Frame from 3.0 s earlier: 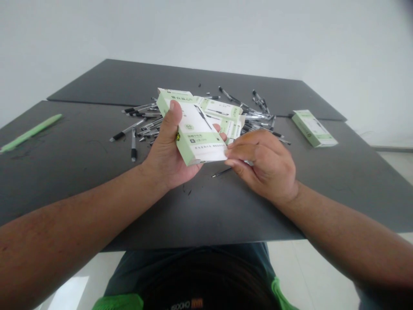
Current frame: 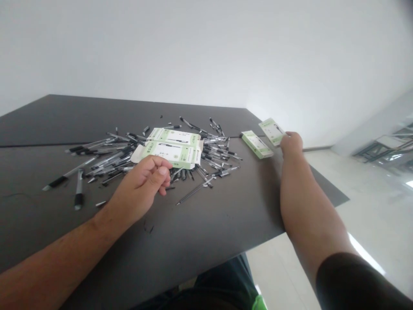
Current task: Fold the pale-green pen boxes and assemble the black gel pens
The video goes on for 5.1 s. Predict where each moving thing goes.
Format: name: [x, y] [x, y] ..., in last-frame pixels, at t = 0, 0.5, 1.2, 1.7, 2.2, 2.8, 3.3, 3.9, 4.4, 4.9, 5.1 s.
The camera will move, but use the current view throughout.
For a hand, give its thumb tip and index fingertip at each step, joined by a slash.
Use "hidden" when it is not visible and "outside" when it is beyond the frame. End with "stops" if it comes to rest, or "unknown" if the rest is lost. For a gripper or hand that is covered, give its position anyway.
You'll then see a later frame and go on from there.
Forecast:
pale-green pen box: [168, 154] [168, 154] [168, 154] [170, 156] [171, 155] [170, 153] [171, 146] [179, 141] [168, 137] [137, 141] [124, 156]
left hand: [171, 166]/[171, 171] [170, 170]/[170, 174] [174, 175]/[174, 182] [145, 159]/[144, 148] [147, 162]/[148, 153] [147, 160]/[149, 153] [147, 157]/[150, 147] [151, 160]/[154, 148] [138, 152]/[118, 128] unknown

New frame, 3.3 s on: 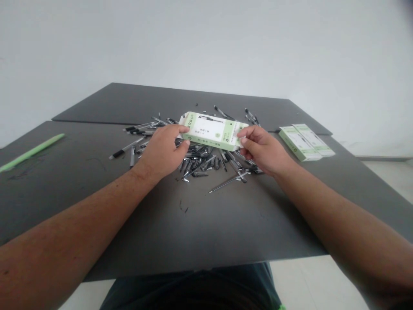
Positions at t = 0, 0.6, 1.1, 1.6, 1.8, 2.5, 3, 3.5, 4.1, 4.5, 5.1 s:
pale-green pen box: [212, 131] [222, 126] [213, 120] [188, 119] [179, 132] [177, 139] [193, 146] [180, 151] [175, 151] [176, 150] [178, 150]
left hand: [186, 141]/[188, 131] [190, 143]/[193, 132] [180, 134]/[166, 108] unknown
right hand: [237, 141]/[240, 137] [247, 129]/[249, 121] [239, 131]/[243, 134] [225, 151]/[225, 152] [219, 161]/[216, 166] [212, 192]/[205, 159] [211, 187]/[211, 187] [210, 185]/[216, 180] [213, 204]/[195, 182] [213, 203]/[191, 184] [218, 197]/[208, 186]

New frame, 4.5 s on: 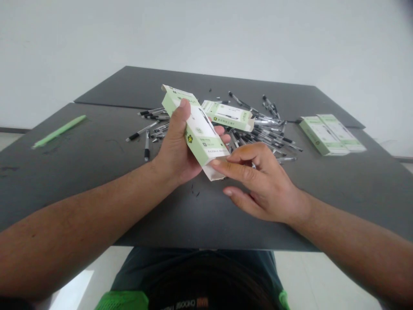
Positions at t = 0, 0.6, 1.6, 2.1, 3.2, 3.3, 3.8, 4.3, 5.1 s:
pale-green pen box: [194, 130] [196, 130] [197, 130] [197, 130] [196, 127] [196, 126] [196, 120] [197, 124] [201, 126]
left hand: [193, 98]/[215, 116] [192, 96]/[211, 120] [189, 98]/[211, 110] [192, 101]/[210, 109] [205, 102]/[210, 112] [207, 103]/[210, 113] [226, 123]/[215, 119] [216, 112]/[212, 115] [204, 112]/[214, 113]
right hand: [227, 189]/[208, 167] [232, 183]/[224, 171] [234, 167]/[223, 163] [230, 166]/[224, 161] [232, 168]/[226, 167] [232, 169]/[225, 168] [231, 169]/[223, 169] [229, 171]/[223, 170] [228, 171]/[221, 170]

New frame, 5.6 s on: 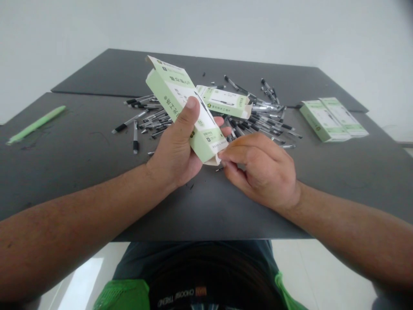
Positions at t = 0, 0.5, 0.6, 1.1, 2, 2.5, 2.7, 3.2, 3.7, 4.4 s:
pale-green pen box: [187, 112] [191, 117] [192, 118] [194, 118] [201, 83] [214, 63] [243, 59] hidden [358, 67] [340, 106]
left hand: [193, 95]/[206, 98] [198, 95]/[210, 102] [199, 95]/[211, 102] [211, 104]/[218, 106] [210, 108]/[223, 100] [219, 119]/[215, 108] [226, 131]/[218, 110] [230, 152]/[232, 133] [223, 147]/[225, 136] [224, 153]/[227, 143]
right hand: [223, 161]/[217, 161] [223, 163]/[218, 161] [224, 163]/[216, 162] [223, 165]/[216, 162] [226, 164]/[223, 118] [230, 154]/[223, 130] [226, 153]/[233, 107] [241, 138]/[262, 81] [338, 96]/[367, 74] [334, 124]/[359, 107]

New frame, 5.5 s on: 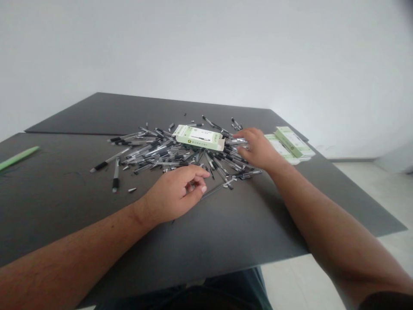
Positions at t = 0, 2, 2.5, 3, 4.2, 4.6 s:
pale-green pen box: [199, 137] [190, 185] [192, 186] [192, 163] [196, 151] [191, 158]
left hand: [202, 186]/[207, 178] [186, 152]/[219, 174] [183, 157]/[215, 171] [193, 155]/[199, 148] [180, 154]/[205, 154] [195, 173]/[204, 168]
right hand: [239, 147]/[233, 137] [241, 157]/[237, 161] [231, 158]/[227, 160] unknown

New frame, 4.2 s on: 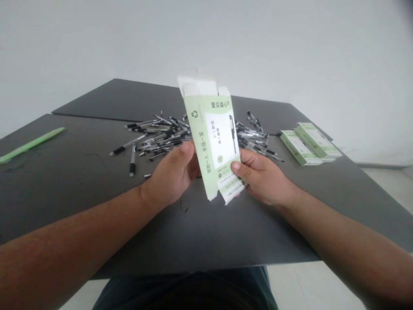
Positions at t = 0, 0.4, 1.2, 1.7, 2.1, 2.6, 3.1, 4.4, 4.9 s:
pale-green pen box: [214, 140] [210, 146] [203, 143] [196, 152] [192, 150] [189, 148] [193, 155] [192, 150] [193, 151]
left hand: [203, 139]/[225, 143] [218, 161]/[225, 157] [206, 139]/[214, 132] [194, 136]/[217, 133] [193, 128]/[209, 134] [179, 114]/[202, 134] [192, 130]/[209, 140] [192, 126]/[208, 138] [194, 127]/[209, 139]
right hand: [227, 166]/[225, 169] [233, 178]/[216, 180] [218, 183]/[226, 186] [218, 189]/[226, 197] [219, 194]/[222, 197] [223, 180]/[226, 170] [221, 180]/[228, 175] [225, 207]/[207, 196] [223, 202]/[208, 191]

